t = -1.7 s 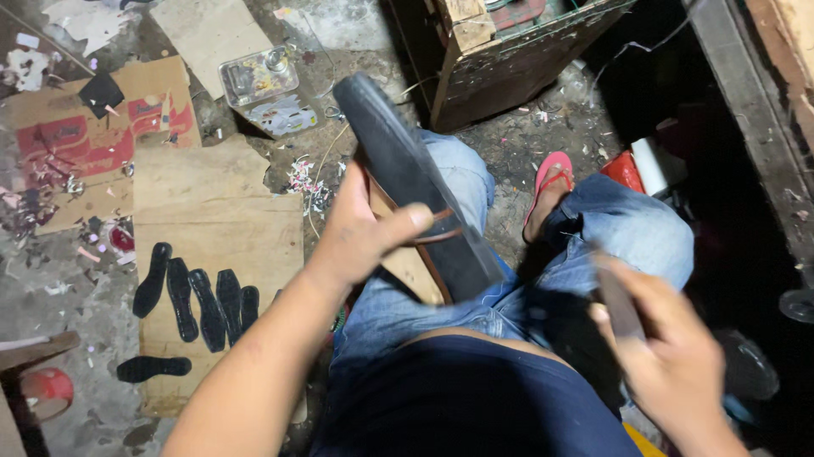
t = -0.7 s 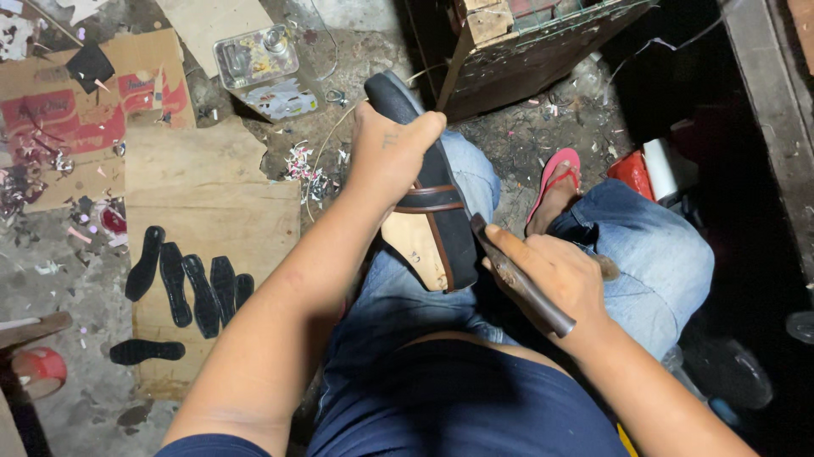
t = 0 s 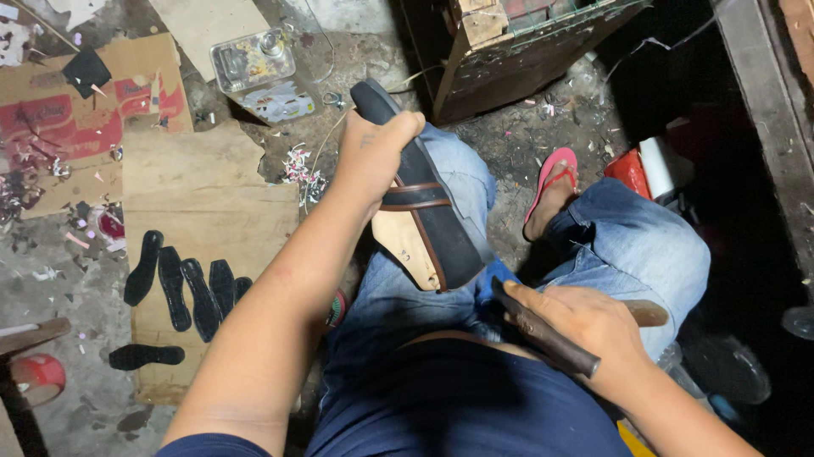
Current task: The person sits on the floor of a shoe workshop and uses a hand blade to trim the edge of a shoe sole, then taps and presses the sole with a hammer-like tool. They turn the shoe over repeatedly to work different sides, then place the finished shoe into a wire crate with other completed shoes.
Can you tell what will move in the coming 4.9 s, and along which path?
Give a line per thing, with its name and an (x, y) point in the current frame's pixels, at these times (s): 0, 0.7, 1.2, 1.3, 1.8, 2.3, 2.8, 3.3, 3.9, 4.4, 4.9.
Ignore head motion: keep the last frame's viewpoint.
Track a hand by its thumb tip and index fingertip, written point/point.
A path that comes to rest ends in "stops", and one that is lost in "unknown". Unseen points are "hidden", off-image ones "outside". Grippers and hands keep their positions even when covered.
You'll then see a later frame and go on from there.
black shoe with brown strap on a wooden last: (417, 190) (427, 190) (462, 205) (492, 214) (529, 247) (528, 223) (537, 207) (538, 231) (536, 233) (532, 214) (548, 246)
cobbler's hammer with long metal head: (549, 333) (497, 216) (536, 260) (564, 283) (616, 383) (596, 351) (587, 323) (614, 345) (597, 352) (567, 318) (634, 335)
left hand: (416, 120)/(404, 125) (432, 117)/(399, 107) (443, 241)/(459, 205) (468, 242)/(502, 226) (521, 238)/(540, 243) (517, 222)/(531, 226) (527, 209)/(547, 216) (524, 231)/(541, 231) (525, 219)/(544, 224) (524, 198)/(542, 204) (520, 224)/(560, 223)
right hand: (525, 325)/(517, 291) (469, 217)/(489, 218) (501, 260)/(511, 250) (530, 284)/(543, 265) (569, 368)/(586, 325) (557, 322)/(565, 290) (553, 299)/(560, 289) (573, 322)/(582, 310) (559, 328)/(580, 335) (547, 299)/(566, 310) (586, 338)/(625, 294)

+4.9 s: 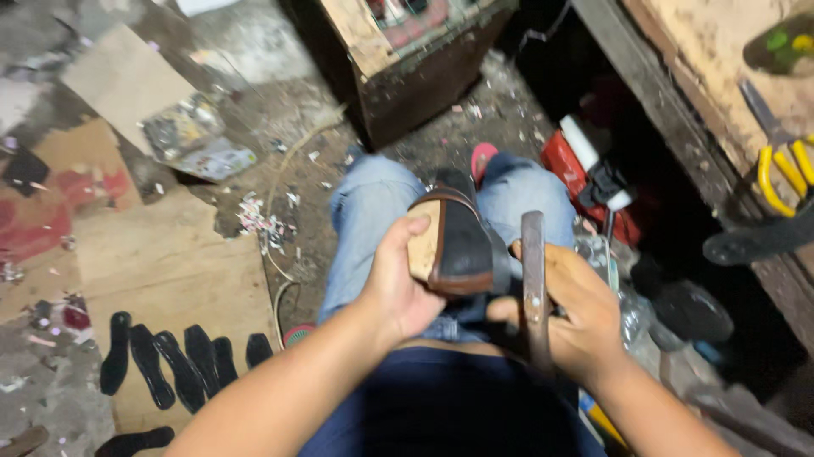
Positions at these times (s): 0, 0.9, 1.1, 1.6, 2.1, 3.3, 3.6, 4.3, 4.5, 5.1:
black shoe with brown strap on a wooden last: (453, 236) (415, 311) (430, 294) (429, 261) (445, 232) (402, 277) (401, 279) (399, 252) (370, 260) (358, 228)
cobbler's hammer with long metal head: (535, 298) (615, 338) (611, 377) (562, 350) (591, 312) (590, 330) (580, 326) (542, 301) (535, 271) (502, 231)
left hand: (422, 222)/(460, 213) (442, 359)/(444, 268) (452, 343)/(459, 251) (451, 298)/(456, 218) (461, 267)/(469, 193) (434, 315)/(455, 230) (423, 317)/(446, 239) (423, 268)/(449, 217) (402, 226)/(436, 186) (389, 175)/(409, 151)
right hand: (497, 312)/(520, 263) (529, 339)/(533, 275) (544, 373)/(548, 311) (514, 336)/(517, 310) (523, 300)/(545, 295) (508, 332)/(526, 299) (499, 325)/(532, 316) (468, 286)/(497, 266) (459, 262)/(498, 255) (437, 237)/(464, 224)

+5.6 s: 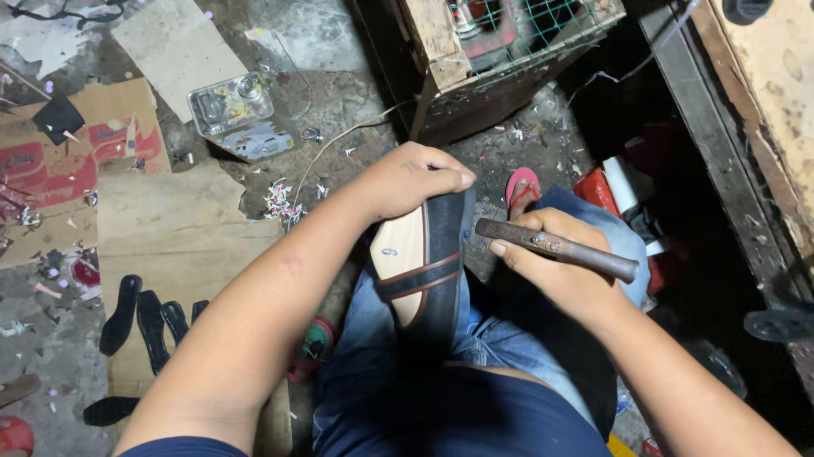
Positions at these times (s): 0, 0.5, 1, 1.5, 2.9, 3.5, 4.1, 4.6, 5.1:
black shoe with brown strap on a wooden last: (426, 260) (427, 249) (440, 253) (431, 251) (426, 272) (418, 257) (487, 316) stops
cobbler's hammer with long metal head: (552, 246) (535, 217) (546, 198) (536, 200) (534, 315) (525, 298) (618, 421) (592, 381) (599, 402)
left hand: (463, 184)/(469, 183) (464, 179)/(465, 181) (480, 179)/(482, 180) (465, 174)/(469, 174) (433, 216)/(441, 180) (420, 192)/(429, 163) (459, 268)/(461, 229) (471, 267)/(473, 234) (469, 266)/(471, 233)
right hand: (499, 250)/(513, 243) (483, 222)/(506, 221) (492, 218)/(516, 217) (483, 212)/(506, 213) (484, 314)/(497, 314) (472, 293)/(488, 294) (564, 395)/(578, 395) (548, 360)/(567, 362) (552, 374)/(574, 378)

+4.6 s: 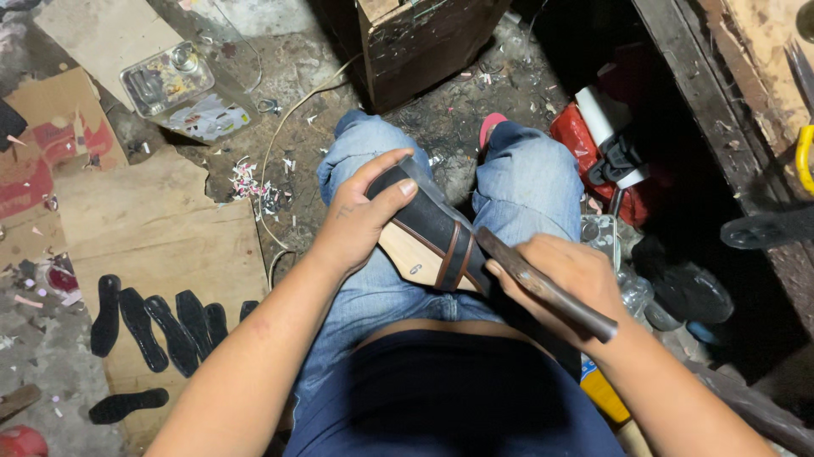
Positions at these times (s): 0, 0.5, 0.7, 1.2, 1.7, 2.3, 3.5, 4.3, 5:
black shoe with brown strap on a wooden last: (443, 239) (437, 241) (433, 237) (434, 241) (426, 230) (427, 231) (473, 219) (463, 275) (454, 283)
cobbler's hammer with long metal head: (542, 286) (550, 304) (525, 287) (531, 265) (525, 271) (519, 263) (587, 244) (620, 332) (622, 436)
left hand: (411, 190)/(413, 157) (408, 189)/(410, 156) (405, 186)/(409, 156) (401, 190)/(408, 155) (402, 182)/(406, 150) (405, 182)/(411, 151) (404, 158)/(410, 142) (505, 337)/(529, 284) (508, 367)/(522, 309)
right hand: (496, 272)/(516, 270) (500, 285)/(523, 286) (484, 271)/(508, 272) (493, 265)/(505, 259) (477, 254)/(492, 252) (477, 250)/(502, 253) (534, 255)/(556, 227) (562, 364)/(585, 306) (558, 401)/(572, 354)

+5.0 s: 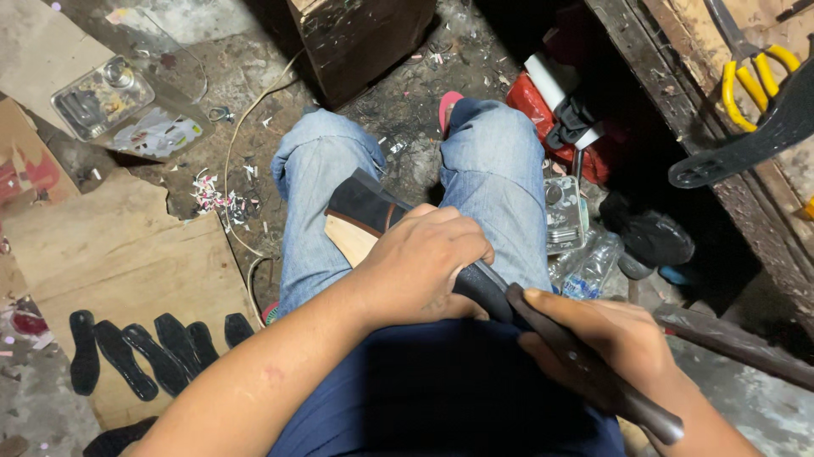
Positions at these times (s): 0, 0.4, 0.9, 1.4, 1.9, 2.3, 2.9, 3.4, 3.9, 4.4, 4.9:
black shoe with brown strap on a wooden last: (417, 249) (409, 251) (401, 243) (418, 242) (440, 269) (427, 281) (428, 276) (422, 268) (404, 277) (388, 263) (381, 290)
cobbler's hammer with long metal head: (588, 363) (582, 368) (559, 339) (599, 373) (659, 375) (625, 369) (601, 359) (614, 298) (542, 267) (581, 336) (542, 374)
left hand: (478, 320)/(483, 263) (469, 321)/(475, 267) (466, 316)/(476, 222) (471, 313)/(482, 245) (509, 323)/(494, 257) (502, 338)/(493, 275) (506, 341)/(498, 276) (493, 334)/(470, 261) (489, 330)/(465, 259) (432, 299)/(445, 248) (444, 350)/(475, 306)
right hand: (529, 344)/(534, 297) (525, 345)/(523, 296) (508, 321)/(503, 280) (564, 360)/(556, 307) (593, 366)/(621, 312) (563, 358)/(569, 301) (550, 339)/(550, 297) (562, 300)/(569, 251) (493, 263)/(516, 211) (527, 329)/(534, 272) (486, 361)/(485, 328)

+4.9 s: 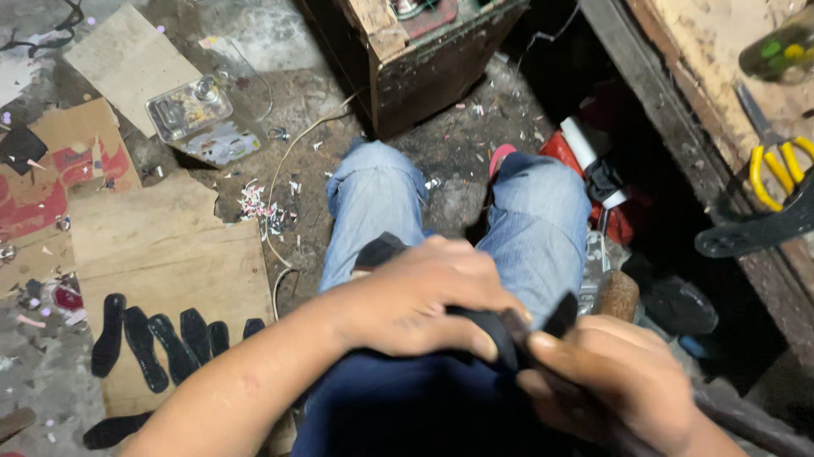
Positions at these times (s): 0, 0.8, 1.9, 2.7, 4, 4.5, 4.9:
black shoe with brown strap on a wooden last: (439, 302) (456, 316) (551, 261) (569, 267) (494, 244) (406, 250) (366, 239)
cobbler's hammer with long metal head: (579, 396) (590, 434) (607, 317) (620, 285) (601, 301) (558, 280) (528, 286)
left hand: (491, 362)/(522, 328) (507, 388)/(532, 355) (584, 275)/(554, 192) (582, 194)/(592, 191) (517, 279)/(533, 214) (439, 289)/(434, 229) (323, 157)/(341, 180)
right hand: (524, 381)/(531, 346) (534, 403)/(540, 369) (544, 323)/(583, 242) (566, 302)/(588, 245) (553, 293)/(579, 234) (522, 283)/(525, 267) (499, 296)/(510, 271)

